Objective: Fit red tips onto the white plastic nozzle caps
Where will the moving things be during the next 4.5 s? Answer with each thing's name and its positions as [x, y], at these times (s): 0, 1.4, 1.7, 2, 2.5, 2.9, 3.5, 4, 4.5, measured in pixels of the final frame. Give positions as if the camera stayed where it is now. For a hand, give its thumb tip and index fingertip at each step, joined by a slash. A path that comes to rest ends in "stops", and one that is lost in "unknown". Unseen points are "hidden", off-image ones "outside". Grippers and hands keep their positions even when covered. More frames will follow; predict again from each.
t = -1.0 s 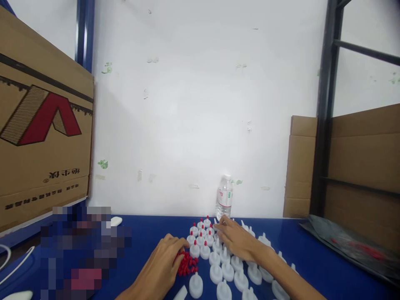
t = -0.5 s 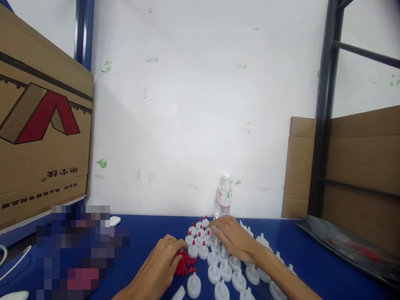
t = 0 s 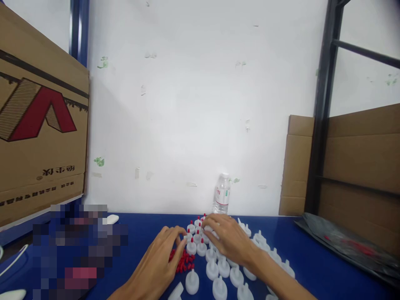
left hand: [185, 240]/[188, 238] [183, 246]/[188, 251] [181, 248]/[190, 246] [183, 241]/[189, 243] [188, 248]/[189, 256] [181, 234]/[178, 257] [183, 244]/[189, 245] [180, 242]/[188, 241] [189, 247]/[187, 262]
right hand: [206, 232]/[203, 230] [214, 230]/[209, 230] [212, 231]/[208, 231] [207, 233]/[205, 234] [194, 261]/[191, 254] [204, 235]/[198, 238] [208, 233]/[214, 247] [203, 245]/[205, 255] [193, 264]/[191, 262]

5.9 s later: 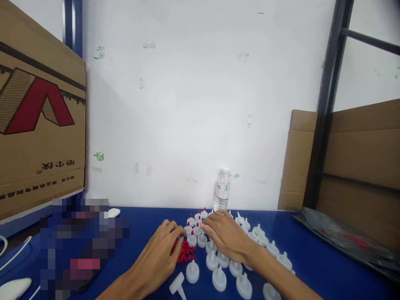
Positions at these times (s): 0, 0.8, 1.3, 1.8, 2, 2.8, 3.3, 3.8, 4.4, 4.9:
left hand: [183, 237]/[188, 240] [183, 233]/[189, 231] [179, 223]/[182, 216] [177, 223]/[177, 243] [179, 224]/[177, 239] [178, 235]/[183, 236] [178, 230]/[182, 235] [183, 229]/[184, 238] [179, 226]/[177, 236] [174, 233]/[184, 235]
right hand: [204, 226]/[204, 233] [198, 233]/[189, 229] [189, 227]/[189, 214] [198, 221]/[192, 219] [194, 219]/[192, 216] [208, 232]/[189, 226] [193, 241]/[189, 242] [188, 242]/[180, 226] [195, 222]/[188, 223] [192, 234]/[189, 234]

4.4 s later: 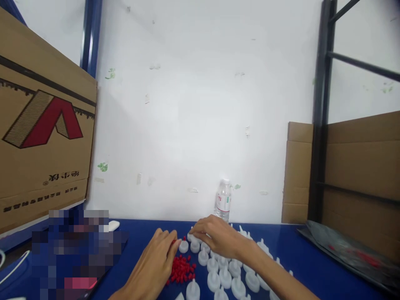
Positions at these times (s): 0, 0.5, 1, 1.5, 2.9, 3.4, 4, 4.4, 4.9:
white plastic nozzle cap: hidden hidden hidden hidden hidden hidden [196, 224] [187, 232] hidden
left hand: [180, 237]/[178, 248] [175, 245]/[185, 247] [176, 252]/[182, 254] [173, 241]/[179, 244] [183, 239]/[179, 257] [179, 249]/[186, 257] [180, 242]/[186, 245] [178, 232]/[178, 240] [168, 222]/[159, 245]
right hand: [196, 233]/[189, 235] [193, 246]/[189, 246] [192, 252]/[189, 249] [184, 250]/[178, 239] [193, 227]/[191, 220] [193, 228]/[189, 234] [191, 215]/[204, 232] [186, 242]/[184, 230] [193, 218]/[188, 226]

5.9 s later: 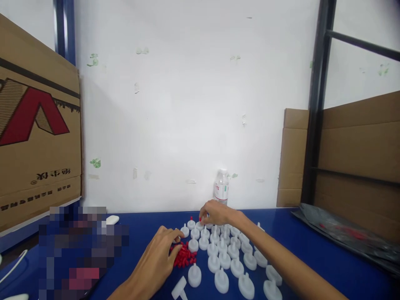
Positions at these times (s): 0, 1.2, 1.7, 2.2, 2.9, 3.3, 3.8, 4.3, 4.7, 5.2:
white plastic nozzle cap: hidden [174, 213] [173, 212] [181, 220] [203, 206] hidden hidden hidden hidden hidden
left hand: [179, 242]/[185, 239] [176, 212]/[169, 231] [174, 211]/[167, 229] [177, 220]/[172, 237] [182, 226]/[182, 237] [182, 233]/[186, 243] [182, 240]/[187, 244] [179, 223]/[180, 229] [186, 236]/[183, 250] [182, 245]/[189, 248]
right hand: [201, 224]/[202, 221] [179, 215]/[174, 218] [179, 211]/[173, 212] [179, 220]/[177, 220] [197, 205]/[200, 204] [197, 216]/[200, 216] [197, 212]/[203, 217] [185, 235]/[178, 226] [200, 203]/[199, 201] [196, 212]/[196, 216]

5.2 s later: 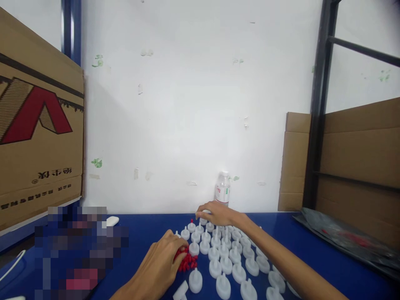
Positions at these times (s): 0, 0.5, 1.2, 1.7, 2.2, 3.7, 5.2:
white plastic nozzle cap: [191, 227] [192, 213] [179, 227] [197, 212] [192, 225] stops
left hand: [183, 249]/[191, 251] [174, 223]/[180, 221] [176, 227]/[180, 232] [181, 232]/[179, 245] [185, 251]/[191, 259] [167, 225]/[171, 220] [161, 218]/[171, 215]
right hand: [197, 214]/[197, 219] [187, 216]/[185, 212] [178, 235]/[164, 224] [195, 207]/[195, 212] [202, 191]/[200, 202] [244, 209]/[237, 219] [253, 201]/[240, 208]

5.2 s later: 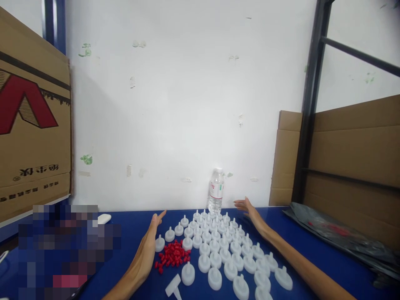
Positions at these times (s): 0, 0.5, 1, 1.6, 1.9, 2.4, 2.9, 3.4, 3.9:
white plastic nozzle cap: [173, 286] [173, 286] [173, 286] [173, 286] [173, 286] [181, 268] [189, 250] [202, 256] [203, 253]
left hand: [153, 215]/[164, 213] [156, 217]/[165, 214] [158, 217]/[164, 216] [157, 220]/[163, 216] [182, 248]/[173, 264] [183, 245]/[178, 267] [194, 236]/[190, 258] [190, 242]/[182, 267] [158, 269]/[165, 269]
right hand: [245, 198]/[233, 204] [236, 214]/[238, 220] [235, 214]/[238, 221] [236, 214]/[238, 220] [237, 214]/[238, 220] [238, 206]/[241, 214] [196, 283]/[192, 242] [201, 270]/[197, 252] [201, 266]/[199, 247]

